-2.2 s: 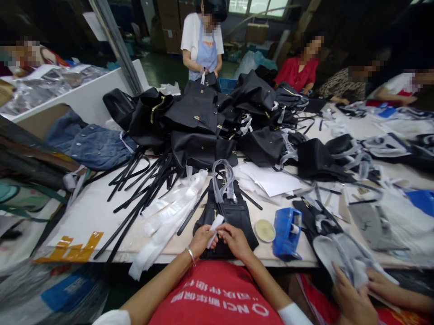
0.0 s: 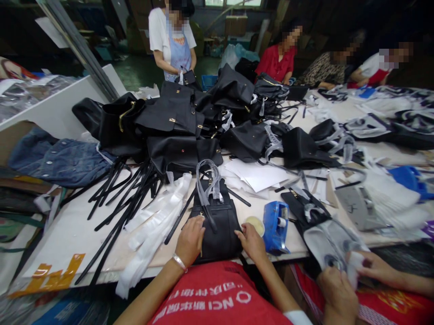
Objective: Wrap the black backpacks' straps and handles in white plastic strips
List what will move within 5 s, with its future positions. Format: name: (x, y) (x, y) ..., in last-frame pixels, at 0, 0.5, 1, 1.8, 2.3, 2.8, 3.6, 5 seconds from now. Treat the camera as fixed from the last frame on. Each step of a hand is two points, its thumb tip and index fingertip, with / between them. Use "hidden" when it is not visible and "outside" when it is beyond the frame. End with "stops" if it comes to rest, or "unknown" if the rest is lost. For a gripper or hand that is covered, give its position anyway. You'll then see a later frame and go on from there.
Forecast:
black backpack with wrapped handles: (216, 226) (214, 225) (213, 224) (214, 212) (214, 212) (213, 212) (213, 212) (214, 221)
white plastic wrapping sheet: hidden hidden hidden (225, 169) (226, 170) (226, 170) (223, 167) (239, 182)
left hand: (204, 231)/(208, 221) (212, 242)/(222, 232) (239, 237)/(237, 233) (233, 227)/(234, 225) (231, 227)/(234, 225) (232, 227)/(234, 225) (231, 228)/(235, 226) (235, 224)/(234, 227)
right hand: (239, 232)/(241, 227) (245, 261)/(247, 245) (237, 223)/(237, 228) (231, 172)/(227, 171) (233, 175)/(230, 172) (233, 171)/(232, 173) (223, 169)/(228, 169) (250, 181)/(247, 177)

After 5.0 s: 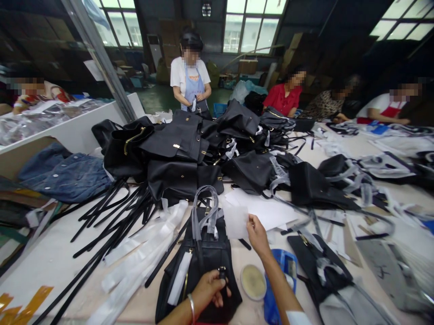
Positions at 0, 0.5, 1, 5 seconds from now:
white plastic wrapping sheet: (236, 222) (238, 244) (231, 278) hidden
left hand: (226, 280)/(226, 282) (229, 289)/(226, 285) (230, 295)/(232, 293) unknown
right hand: (249, 223)/(246, 217) (252, 246)/(248, 242) (245, 283)/(240, 279) unknown

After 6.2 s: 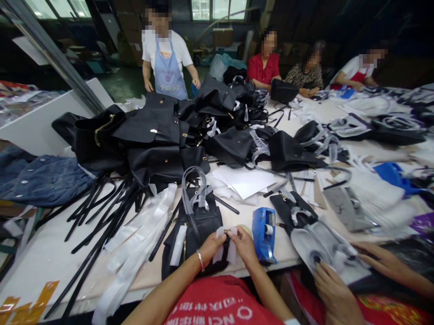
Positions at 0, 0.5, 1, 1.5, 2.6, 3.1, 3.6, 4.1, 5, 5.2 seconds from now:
black backpack with wrapped handles: (198, 232) (197, 233) (197, 234) (195, 236) (193, 239) (193, 240) (193, 240) (193, 240) (194, 244) (193, 243)
white plastic wrapping sheet: (226, 245) (226, 246) (226, 247) (225, 245) (227, 244) (229, 244) (226, 244) (232, 245) (231, 248) (229, 256)
left hand: (227, 236)/(232, 233) (228, 237)/(234, 237) (231, 241)/(236, 238) (230, 237)/(234, 238) (232, 240)/(232, 241) (233, 240)/(233, 242) (229, 237)/(227, 242) (231, 248)/(232, 245) (233, 248)/(233, 244) (235, 250)/(233, 250)
right hand: (230, 233)/(231, 235) (232, 234)/(232, 236) (232, 234)/(233, 237) (235, 238)/(231, 234) (231, 237)/(232, 235) (232, 235)/(236, 240) (232, 241)/(233, 247) (235, 240)/(235, 246) (236, 243)/(234, 245) (234, 244)/(233, 246)

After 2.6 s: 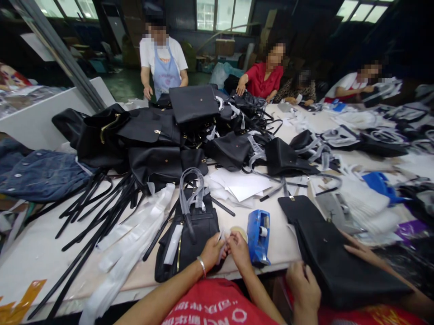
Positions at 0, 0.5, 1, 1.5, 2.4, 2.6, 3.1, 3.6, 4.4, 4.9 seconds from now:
white plastic wrapping sheet: (223, 243) (225, 242) (222, 243) (228, 244) (226, 246) (224, 254) (223, 251) (220, 251) (223, 248) (223, 248)
left hand: (228, 239)/(228, 240) (229, 238)/(228, 241) (225, 236)/(223, 241) (227, 246)/(227, 244) (229, 246)/(228, 243) (230, 248)/(228, 248) stops
right hand: (227, 235)/(228, 234) (228, 234)/(231, 239) (228, 239)/(228, 246) (231, 239)/(230, 245) (231, 241)/(229, 244) (230, 242)/(228, 245) (266, 250)/(265, 257) (267, 267)/(266, 275) (241, 256)/(235, 253) (232, 246)/(228, 237)

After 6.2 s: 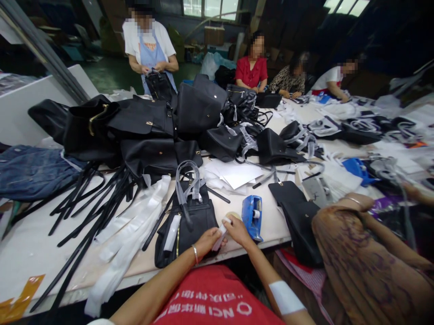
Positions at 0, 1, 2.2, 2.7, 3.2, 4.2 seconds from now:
left hand: (223, 232)/(225, 237) (221, 237)/(222, 236) (223, 241)/(221, 242) stops
right hand: (224, 221)/(227, 226) (222, 241)/(218, 235) (264, 233)/(263, 233) (263, 239)/(262, 245) (260, 248)/(261, 255) (224, 237)/(221, 228)

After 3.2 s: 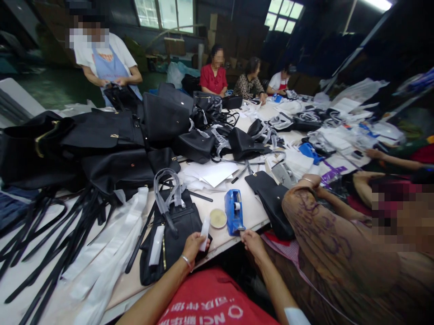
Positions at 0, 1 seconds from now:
right hand: (243, 236)/(245, 241) (209, 234)/(205, 226)

